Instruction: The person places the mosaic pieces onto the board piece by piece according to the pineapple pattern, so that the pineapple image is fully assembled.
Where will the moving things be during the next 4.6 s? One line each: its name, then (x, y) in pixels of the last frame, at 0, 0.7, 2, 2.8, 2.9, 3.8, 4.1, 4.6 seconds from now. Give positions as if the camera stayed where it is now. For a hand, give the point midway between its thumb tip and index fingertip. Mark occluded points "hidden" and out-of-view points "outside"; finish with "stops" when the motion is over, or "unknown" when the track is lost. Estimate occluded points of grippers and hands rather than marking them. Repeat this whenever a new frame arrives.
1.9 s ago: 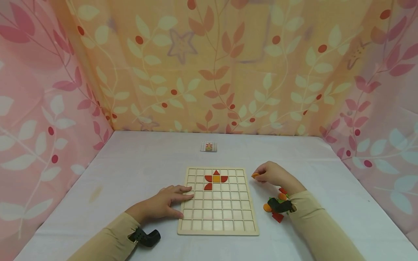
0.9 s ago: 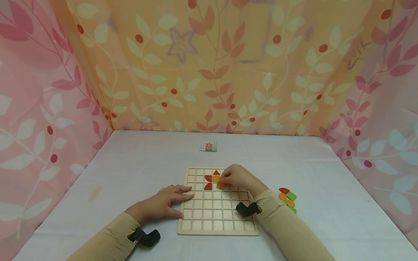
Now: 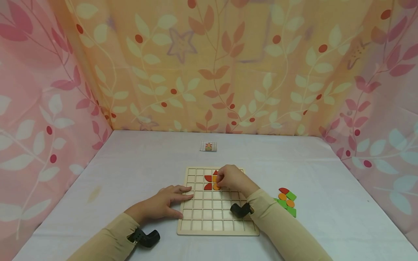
red petal-shaped tile: (283, 191) (283, 191) (283, 190) (284, 190) (284, 190) (277, 186) (268, 181) (252, 180)
right hand: (216, 186) (224, 182) (283, 193) (287, 193) (286, 194) (278, 189) (267, 186) (253, 185)

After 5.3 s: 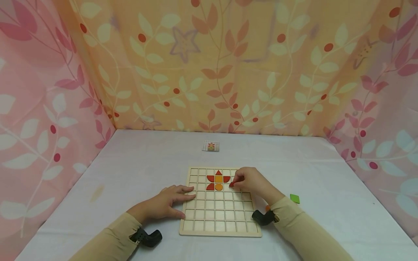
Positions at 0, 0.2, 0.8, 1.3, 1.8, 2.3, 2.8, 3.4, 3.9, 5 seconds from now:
red petal-shaped tile: (232, 184) (229, 186) (226, 191) (227, 190) stops
right hand: (233, 187) (231, 188) (227, 192) (228, 191) (230, 186) (229, 187) (229, 187) (244, 181) (270, 189) (284, 200)

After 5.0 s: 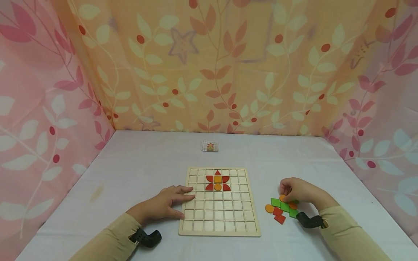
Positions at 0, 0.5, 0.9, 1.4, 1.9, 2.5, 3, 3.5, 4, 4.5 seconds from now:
orange round tile: (283, 198) (278, 191) (254, 185) (223, 189) (210, 193) stops
right hand: (282, 200) (277, 196) (251, 186) (222, 188) (209, 192) (209, 194) (211, 193) (235, 183) (267, 191) (277, 203)

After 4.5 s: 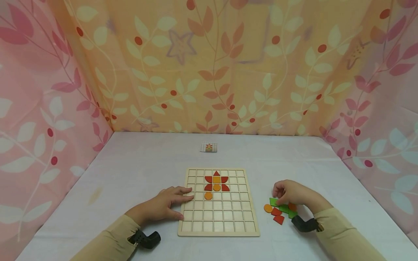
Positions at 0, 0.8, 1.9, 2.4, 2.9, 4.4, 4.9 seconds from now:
green square tile: (274, 202) (272, 201) (221, 191) (217, 195) stops
right hand: (275, 203) (274, 201) (222, 189) (218, 194) (219, 195) (277, 196) (290, 206)

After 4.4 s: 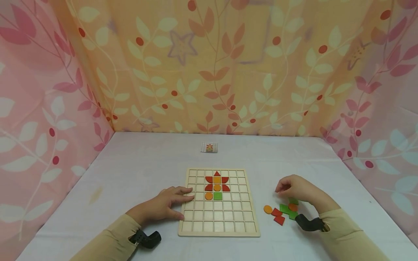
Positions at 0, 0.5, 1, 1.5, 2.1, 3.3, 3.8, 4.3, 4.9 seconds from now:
orange round tile: (293, 207) (293, 207) (293, 207) (288, 201) (243, 192) (226, 195) stops
right hand: (277, 196) (290, 206) (291, 209) (286, 201) (244, 191) (226, 196) (242, 189) (277, 190) (295, 201)

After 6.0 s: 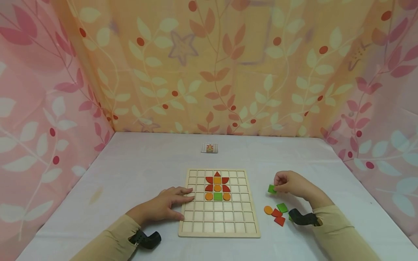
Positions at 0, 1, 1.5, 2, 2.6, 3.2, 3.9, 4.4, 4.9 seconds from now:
green square tile: (272, 189) (210, 200) (212, 202) (210, 203) stops
right hand: (274, 190) (211, 199) (212, 201) (210, 202) (209, 203) (216, 197) (262, 195) (270, 209) (268, 212)

